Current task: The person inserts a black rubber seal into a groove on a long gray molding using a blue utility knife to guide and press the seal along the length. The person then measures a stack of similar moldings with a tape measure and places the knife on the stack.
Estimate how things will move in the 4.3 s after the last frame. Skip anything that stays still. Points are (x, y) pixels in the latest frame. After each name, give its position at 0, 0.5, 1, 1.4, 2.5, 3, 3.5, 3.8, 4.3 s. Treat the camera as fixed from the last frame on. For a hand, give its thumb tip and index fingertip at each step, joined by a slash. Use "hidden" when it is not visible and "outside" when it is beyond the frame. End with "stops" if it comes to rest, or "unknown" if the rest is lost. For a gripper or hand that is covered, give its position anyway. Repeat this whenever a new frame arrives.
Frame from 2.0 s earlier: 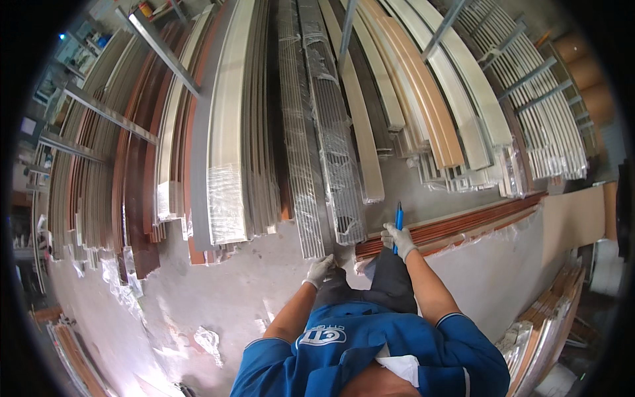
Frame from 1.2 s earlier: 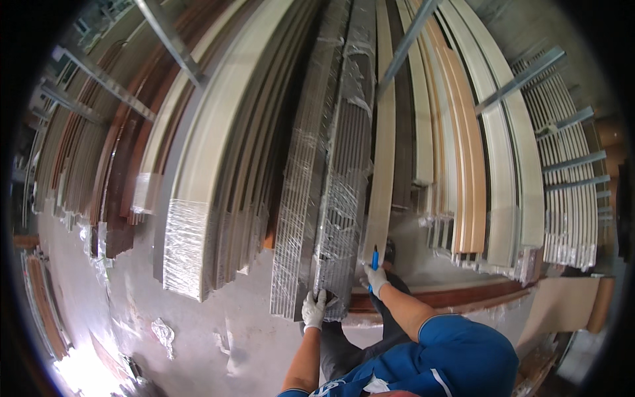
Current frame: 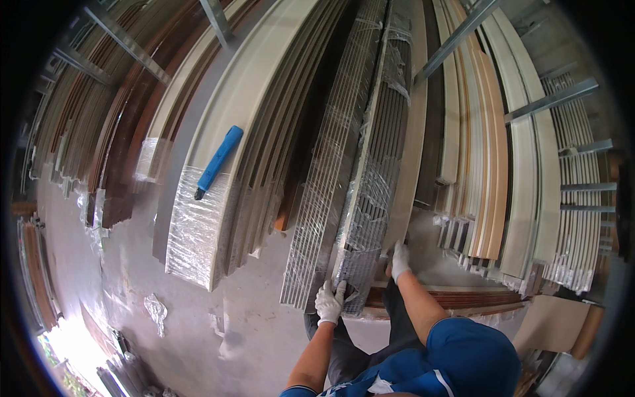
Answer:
plastic-wrapped gray molding bundle: (382, 154) (381, 155) (377, 166) (376, 151) (341, 142) (341, 140) (343, 145) (336, 135) (339, 142)
left hand: (344, 283)/(329, 281) (344, 282)/(333, 284) (342, 285)/(332, 287) (327, 280)/(323, 286) (285, 265)/(287, 270) (319, 289)/(285, 262) (321, 294)/(287, 264) (302, 296)/(277, 265) (311, 297)/(282, 268)
right hand: (394, 237)/(388, 240) (369, 251)/(355, 256) (355, 258)/(341, 263) (356, 259)/(339, 262) (326, 243)/(306, 244) (324, 239)/(306, 238) (324, 237)/(305, 237) (321, 239)/(298, 242) (320, 237)/(299, 239)

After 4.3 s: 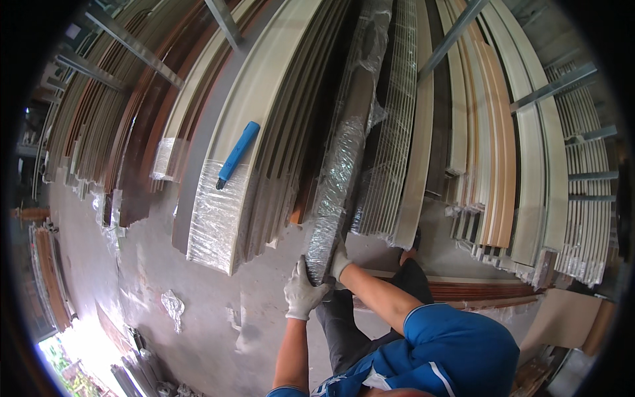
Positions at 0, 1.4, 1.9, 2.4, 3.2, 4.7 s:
right hand: (334, 227)/(315, 229) (339, 222)/(328, 229) (334, 224)/(325, 228) (341, 225)/(332, 226) (345, 225)/(325, 233) (340, 218)/(330, 227)

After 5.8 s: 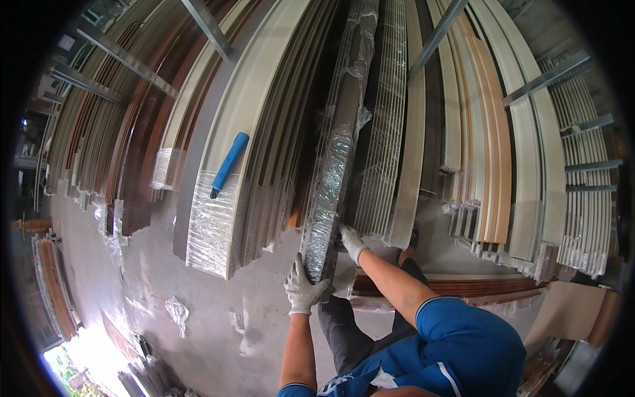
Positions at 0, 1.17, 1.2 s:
plastic-wrapped gray molding bundle: (341, 137) (371, 89) (371, 89)
left hand: (328, 281)/(295, 255) (374, 238)/(347, 214) (379, 232)/(356, 208)
right hand: (339, 224)/(333, 226) (508, 184)/(505, 181) (515, 182)/(511, 180)

